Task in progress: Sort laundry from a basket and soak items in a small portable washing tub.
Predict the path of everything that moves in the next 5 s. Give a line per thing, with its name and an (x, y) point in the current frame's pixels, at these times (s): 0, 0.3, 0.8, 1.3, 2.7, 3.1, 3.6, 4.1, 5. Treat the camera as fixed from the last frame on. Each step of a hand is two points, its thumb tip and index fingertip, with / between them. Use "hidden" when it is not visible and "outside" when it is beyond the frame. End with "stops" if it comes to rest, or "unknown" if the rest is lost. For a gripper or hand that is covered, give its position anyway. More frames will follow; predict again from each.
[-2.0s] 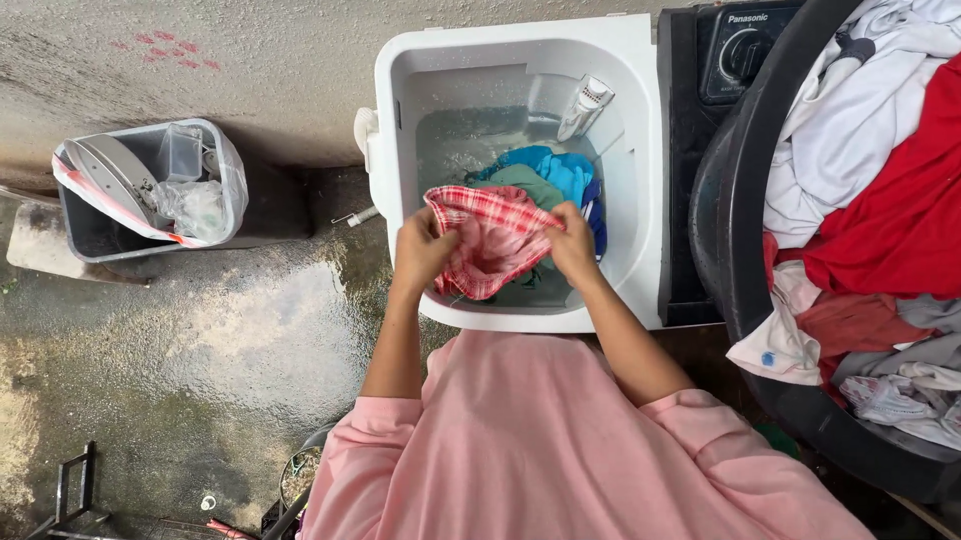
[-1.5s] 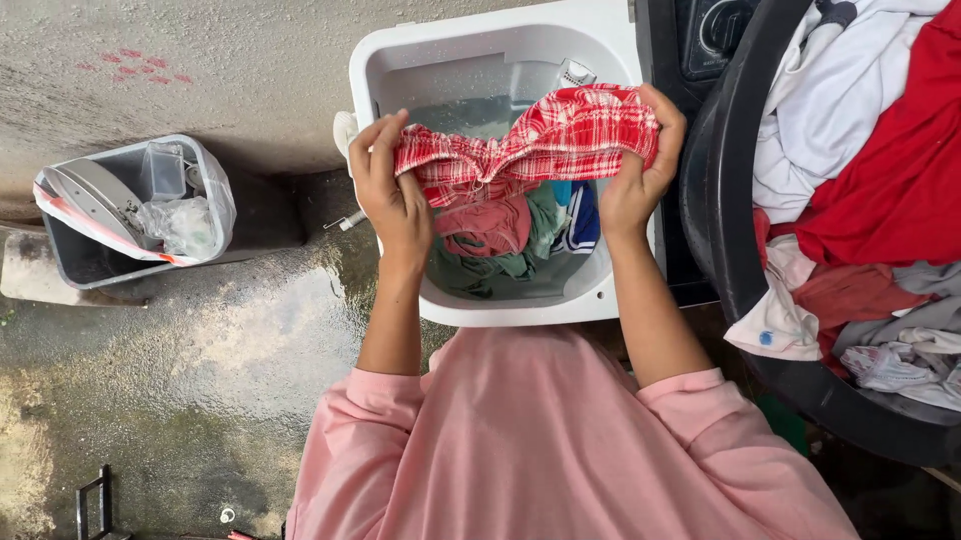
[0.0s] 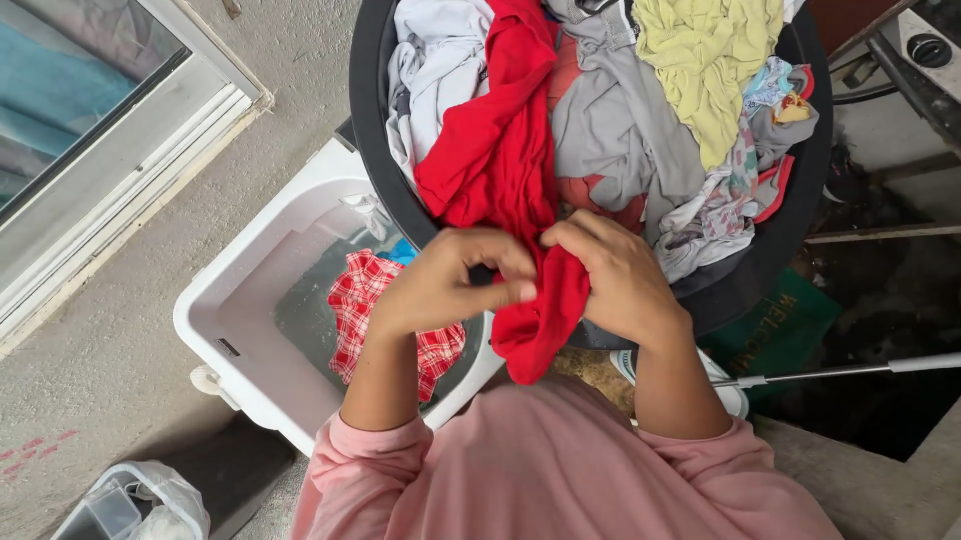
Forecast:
plain red garment: (503, 172) (509, 183) (490, 210) (358, 383) (308, 420) (286, 431) (251, 466) (274, 405) (282, 370)
left hand: (533, 306)/(530, 290) (476, 163)/(431, 122) (429, 274)/(388, 213) (176, 492)/(188, 449) (271, 460)/(288, 422) (297, 448)/(286, 423) (183, 529)/(168, 468) (272, 418)/(291, 417) (299, 392)/(301, 385)
right hand: (552, 283)/(547, 239) (571, 317)/(525, 241) (493, 309)/(466, 296) (317, 406)/(261, 387) (345, 400)/(315, 381) (288, 367)/(264, 381) (300, 401)/(288, 397) (295, 359)/(282, 353) (341, 356)/(336, 343)

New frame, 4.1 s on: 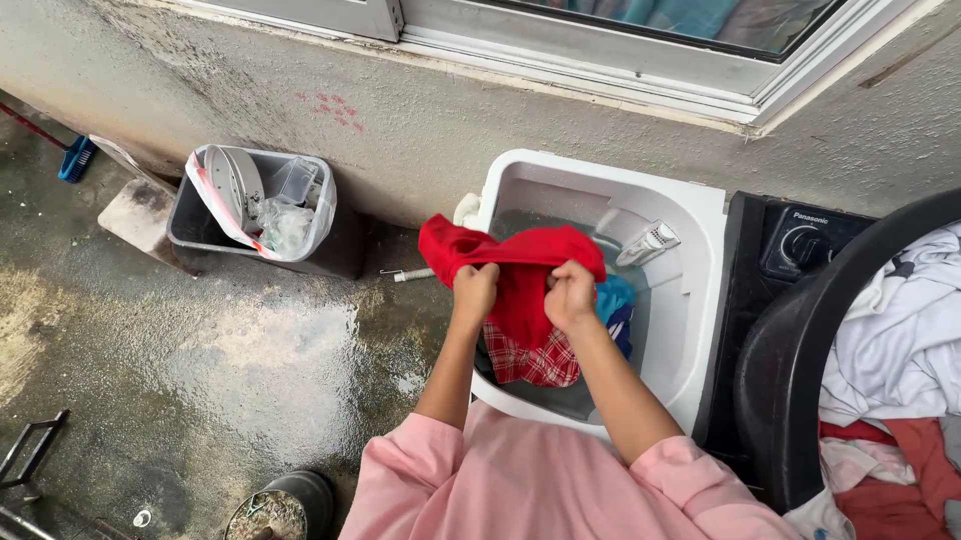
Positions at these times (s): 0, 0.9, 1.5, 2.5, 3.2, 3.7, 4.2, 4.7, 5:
plain red garment: (518, 270) (562, 268) (567, 332) (587, 297) (741, 317) outside stops
white jersey with dark stripes and lettering: (898, 333) (898, 333) (898, 333) (898, 333) (898, 333) (934, 329) (859, 406) (811, 359) (749, 310)
left hand: (489, 265)/(490, 278) (532, 283)/(533, 279) (534, 296)/(550, 275) (538, 246)/(583, 255) (607, 267)/(637, 275) outside outside (829, 317)/(843, 313) (702, 382)/(703, 347)
right hand: (560, 266)/(552, 248) (570, 301)/(572, 286) (607, 308)/(592, 291) (719, 300)/(700, 302) (796, 353)/(807, 352) (885, 484)/(911, 469) outside (771, 509)/(768, 468) (749, 423)/(740, 384)

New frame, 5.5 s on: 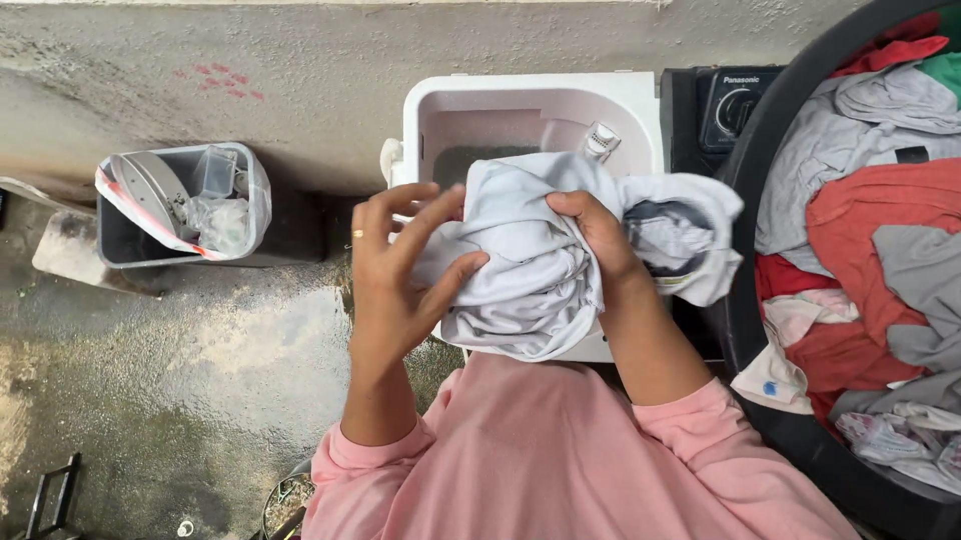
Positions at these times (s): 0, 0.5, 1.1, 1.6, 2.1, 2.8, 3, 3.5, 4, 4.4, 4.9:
white jersey with dark stripes and lettering: (533, 255) (450, 259) (481, 252) (515, 217) (534, 230) (538, 218) (501, 229) (534, 213) (496, 231) (555, 221) (617, 206)
left hand: (484, 251)/(455, 193) (429, 183)/(434, 189) (460, 232)/(470, 220) (469, 190)/(481, 185) (507, 205)/(514, 191) (489, 201)/(510, 189) (489, 194)/(513, 188) (486, 242)/(473, 227) (485, 191)/(510, 184) (482, 227)/(486, 211) (529, 201)/(528, 197)
right hand: (556, 198)/(503, 197) (460, 290)/(452, 210) (484, 273)/(506, 198) (541, 253)/(556, 190) (566, 215)/(564, 166) (588, 197)/(578, 162) (579, 188)/(584, 167) (620, 173)/(603, 191) (540, 247)/(537, 179) (697, 139)/(663, 134) (731, 129)/(700, 123)

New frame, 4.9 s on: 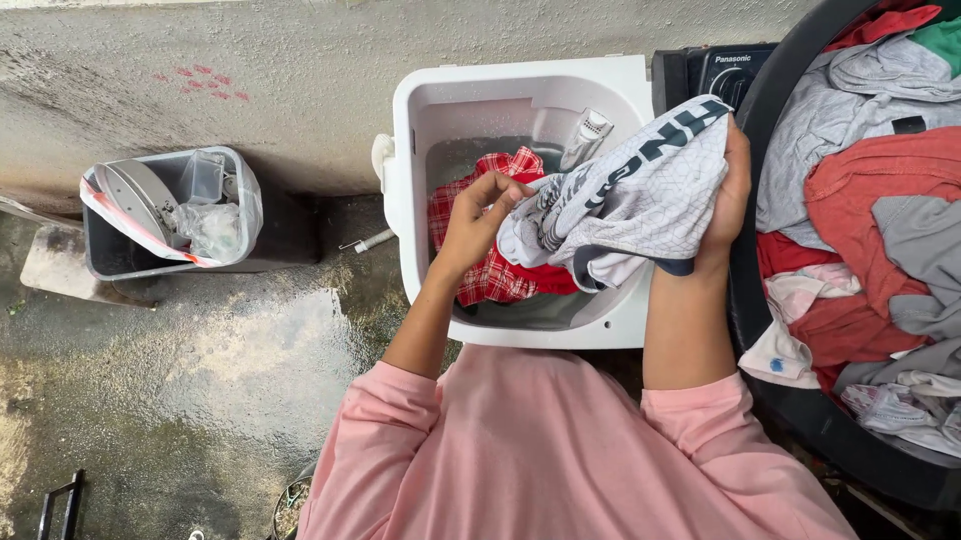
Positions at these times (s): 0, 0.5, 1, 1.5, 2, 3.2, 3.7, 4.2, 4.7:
white jersey with dark stripes and lettering: (619, 202) (517, 225) (532, 218) (498, 270) (506, 267) (542, 239) stops
left hand: (528, 200)/(527, 195) (465, 150)/(471, 159) (461, 155)/(456, 138) (503, 251)/(515, 253) (482, 263)/(505, 256) (816, 284)/(823, 267) outside (942, 474)/outside outside
right hand: (733, 120)/(701, 115) (591, 171)/(603, 163) (611, 197)/(575, 173) (500, 302)/(481, 261) (555, 239)/(546, 207) (713, 356)/(721, 325) outside outside (872, 516)/(853, 410)

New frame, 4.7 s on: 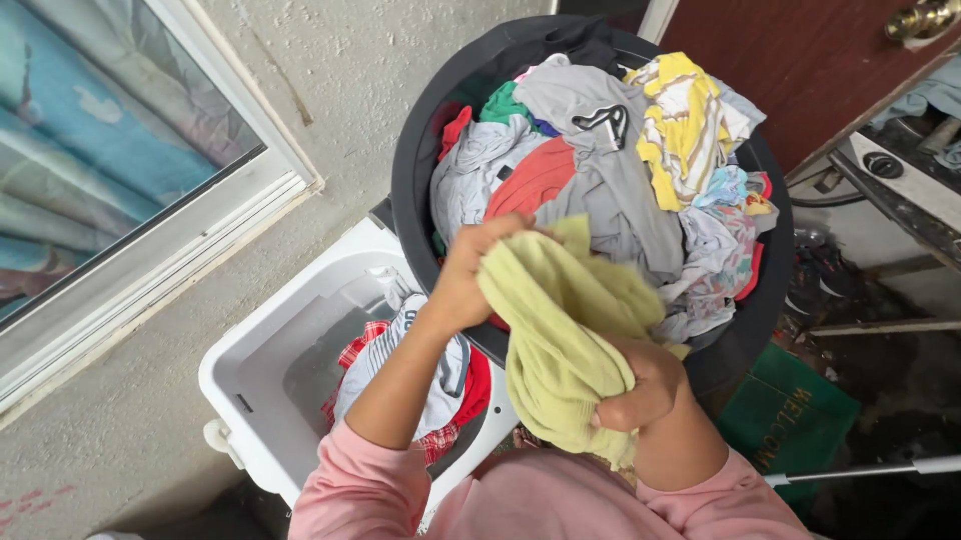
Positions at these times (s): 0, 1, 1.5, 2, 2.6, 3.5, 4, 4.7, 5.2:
pale yellow-green top: (571, 337) (244, 398) (338, 383) (351, 365) (385, 359) stops
yellow and white striped shirt: (679, 127) (679, 127) (679, 127) (679, 127) (679, 127) (650, 130) (490, 238) (315, 466) (277, 390)
left hand: (533, 259)/(517, 257) (177, 455)/(185, 387) (315, 406)/(282, 379) (262, 376)/(250, 376) (564, 266)/(564, 247) (610, 169)/(613, 190) (420, 330)/(404, 285) (242, 477)/(269, 431) (213, 500)/(232, 441)
right hand: (608, 418)/(540, 365) (312, 333)/(270, 340) (341, 392)/(311, 347) (368, 301)/(370, 290) (573, 274)/(575, 258) (640, 238)/(638, 188) (525, 289)/(476, 268) (352, 381)/(337, 386) (352, 356)/(311, 355)

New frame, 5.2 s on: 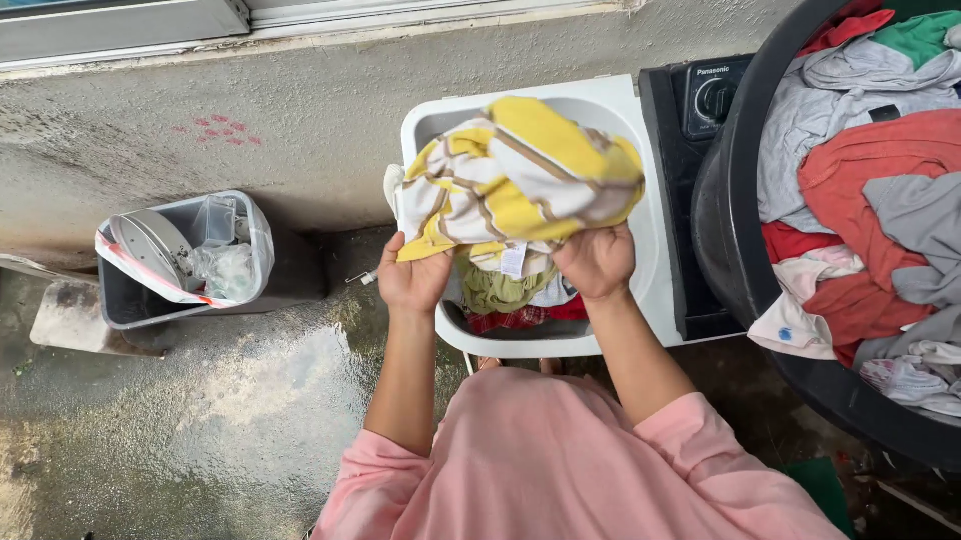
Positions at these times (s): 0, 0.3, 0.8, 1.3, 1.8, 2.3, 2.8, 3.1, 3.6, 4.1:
yellow and white striped shirt: (518, 180) (493, 264) (497, 218) (539, 241) (519, 264) (545, 261) (561, 222) (585, 152) (543, 227) (537, 235)
left hand: (401, 226)/(437, 190) (475, 245)/(481, 248) (449, 258)/(472, 184) (495, 277)/(482, 227) (491, 238)/(524, 251) (450, 255)/(547, 225) (488, 264)/(468, 218) (476, 167)/(459, 136) (461, 176)/(500, 136) (469, 241)/(477, 219)
right hand: (602, 204)/(562, 172) (557, 240)/(536, 219) (601, 206)/(583, 211) (631, 201)/(624, 189) (602, 201)/(599, 187) (544, 249)/(533, 234) (697, 169)/(716, 182) (777, 157)/(790, 170) (630, 306)/(636, 260) (652, 198)/(630, 184)

